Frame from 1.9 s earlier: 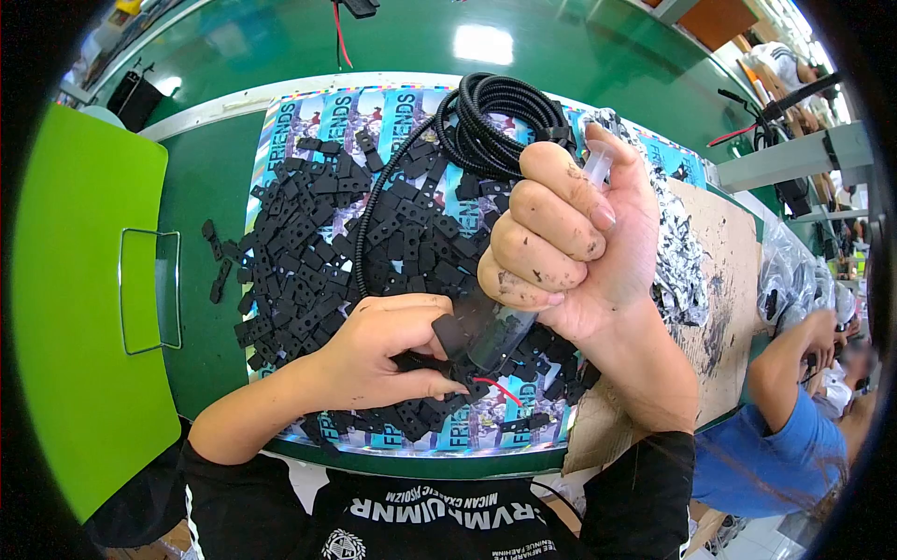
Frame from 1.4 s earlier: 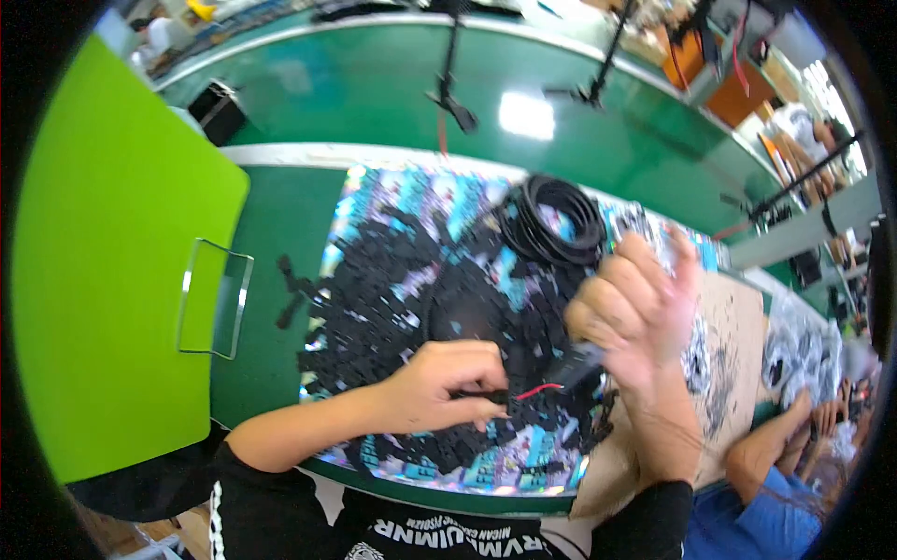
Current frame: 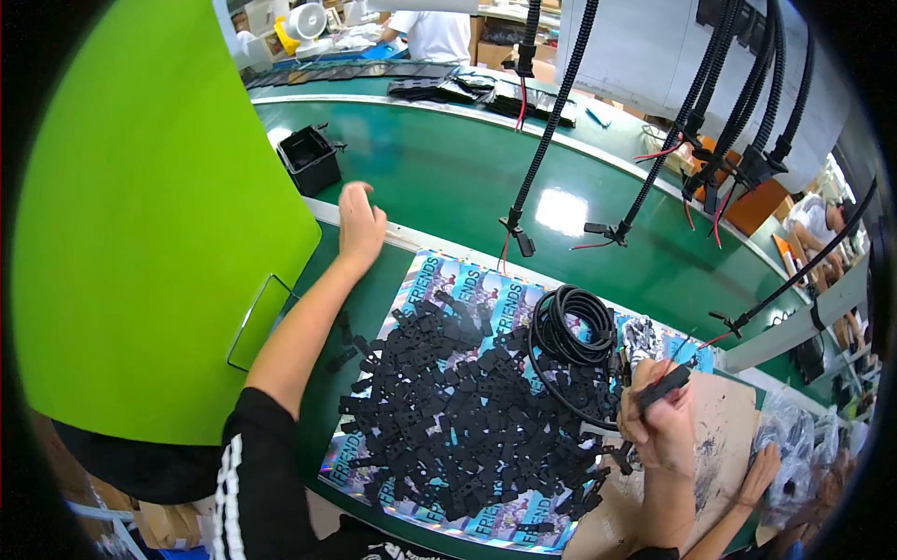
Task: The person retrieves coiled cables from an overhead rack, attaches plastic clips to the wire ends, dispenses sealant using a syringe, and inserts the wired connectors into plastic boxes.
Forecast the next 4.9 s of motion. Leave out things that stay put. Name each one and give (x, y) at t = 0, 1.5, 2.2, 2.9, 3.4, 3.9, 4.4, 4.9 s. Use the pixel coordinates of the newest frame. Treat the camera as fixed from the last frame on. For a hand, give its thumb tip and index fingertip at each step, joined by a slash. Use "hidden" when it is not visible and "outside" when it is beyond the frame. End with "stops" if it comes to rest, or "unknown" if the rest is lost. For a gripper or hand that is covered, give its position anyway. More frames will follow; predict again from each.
coiled black corrugated cable: (573, 326) (601, 339) (590, 339) stops
black plastic box: (310, 160) (510, 382) (505, 387) (512, 388) (520, 389) (521, 391) (521, 386) (528, 396)
black plastic clip: (664, 386) (561, 385) (544, 398) (542, 386) (544, 385) (542, 387) (541, 388) (523, 400)
left hand: (374, 207)/(367, 189) (439, 366)/(453, 355) (440, 375)/(451, 353) (440, 377)/(453, 354) (440, 375)/(462, 357) (441, 377)/(460, 358) (443, 376)/(462, 360) (455, 395)/(458, 389)
right hand: (651, 401)/(646, 396) (586, 408)/(584, 390) (562, 413)/(563, 392) (559, 405)/(565, 384) (558, 402)/(566, 394) (553, 405)/(564, 394) (550, 404)/(561, 389) (536, 425)/(543, 401)

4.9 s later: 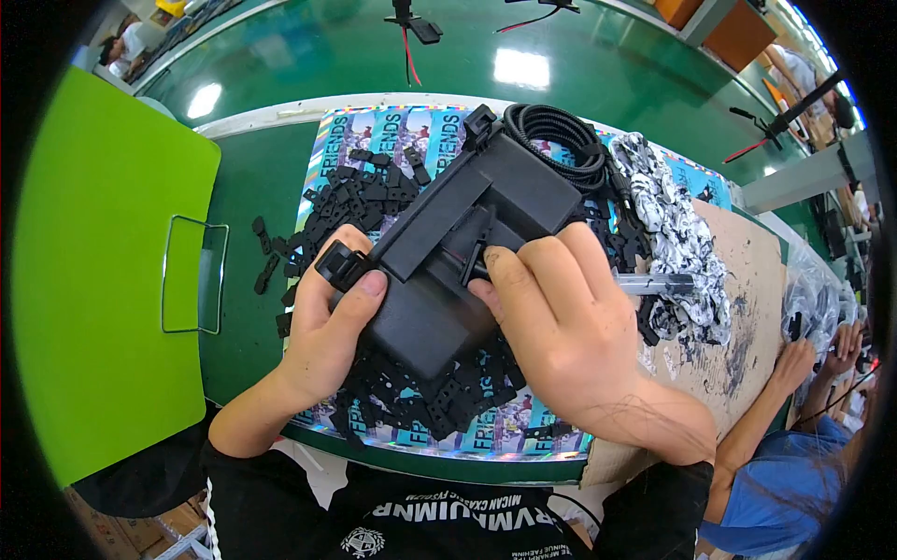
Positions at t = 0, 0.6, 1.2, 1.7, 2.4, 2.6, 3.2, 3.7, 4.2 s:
coiled black corrugated cable: (555, 146) (564, 146) (575, 149) (572, 153) (745, 313) hidden (775, 290) stops
black plastic box: (460, 249) (491, 258) (515, 347) (565, 379) outside hidden (724, 389) (781, 466) (781, 466)
black plastic clip: (474, 260) (463, 257) (450, 268) hidden hidden hidden hidden hidden hidden
left hand: (373, 276)/(380, 266) (395, 290)/(407, 215) (427, 296)/(420, 205) (408, 254)/(415, 165) (194, 386)/(163, 240) (457, 383)/(518, 258) (720, 361)/(716, 353) (667, 335)/(682, 316) (379, 162)/(449, 138)
right hand: (507, 298)/(505, 256) (506, 306)/(500, 273) (483, 289)/(493, 292) (576, 129)/(596, 114) (746, 275)/(760, 266) unknown

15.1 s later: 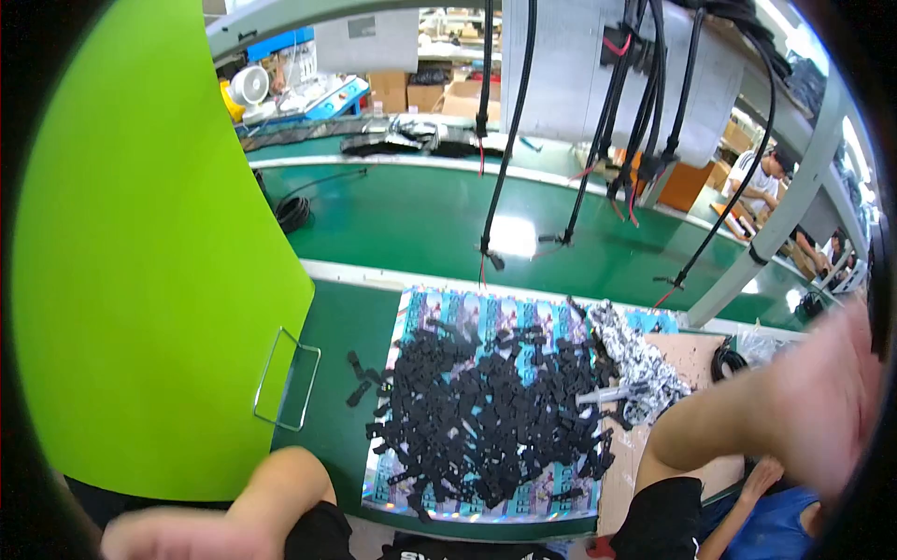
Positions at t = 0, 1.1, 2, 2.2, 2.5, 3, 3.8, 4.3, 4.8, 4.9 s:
coiled black corrugated cable: (292, 214) (292, 214) (437, 298) (478, 372) (443, 349) (469, 331) (450, 327) stops
black plastic clip: hidden hidden hidden hidden hidden hidden (578, 339) (560, 374) (554, 379) (553, 380)

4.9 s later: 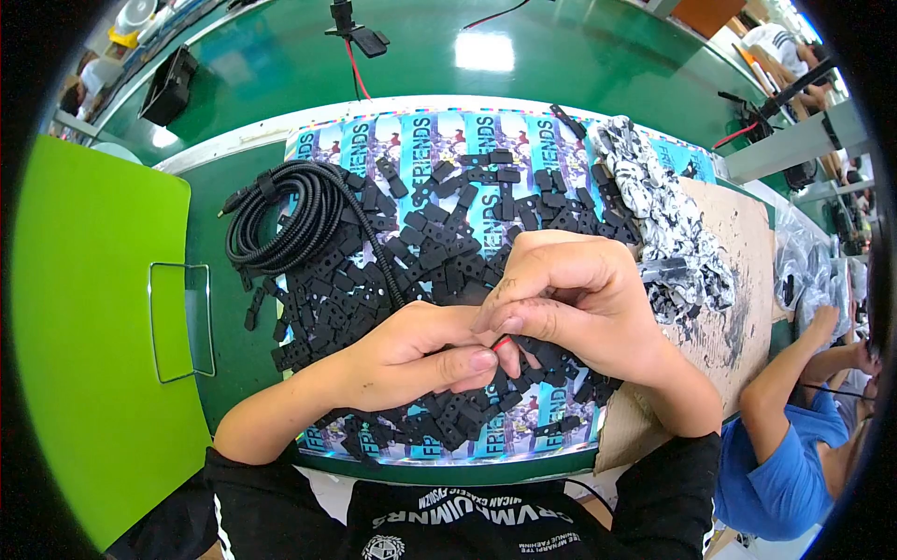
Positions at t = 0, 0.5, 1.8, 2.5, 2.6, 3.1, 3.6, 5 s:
black plastic clip: (526, 296) (515, 300) hidden (493, 315) (493, 315) (498, 311) (505, 329) (474, 313)
left hand: (492, 361)/(508, 369) (492, 346)/(505, 358) (482, 334)/(500, 341) (476, 337)/(496, 351) (477, 336)/(496, 351) (492, 359)/(496, 338) (474, 344)/(490, 317) (474, 363)/(484, 332)
right hand: (498, 320)/(489, 318) (516, 280)/(523, 252) (528, 339)/(522, 317) (513, 311)/(522, 283) (515, 306)/(521, 279) (504, 342)/(495, 301) (522, 360)/(512, 325) (501, 355)/(498, 321)

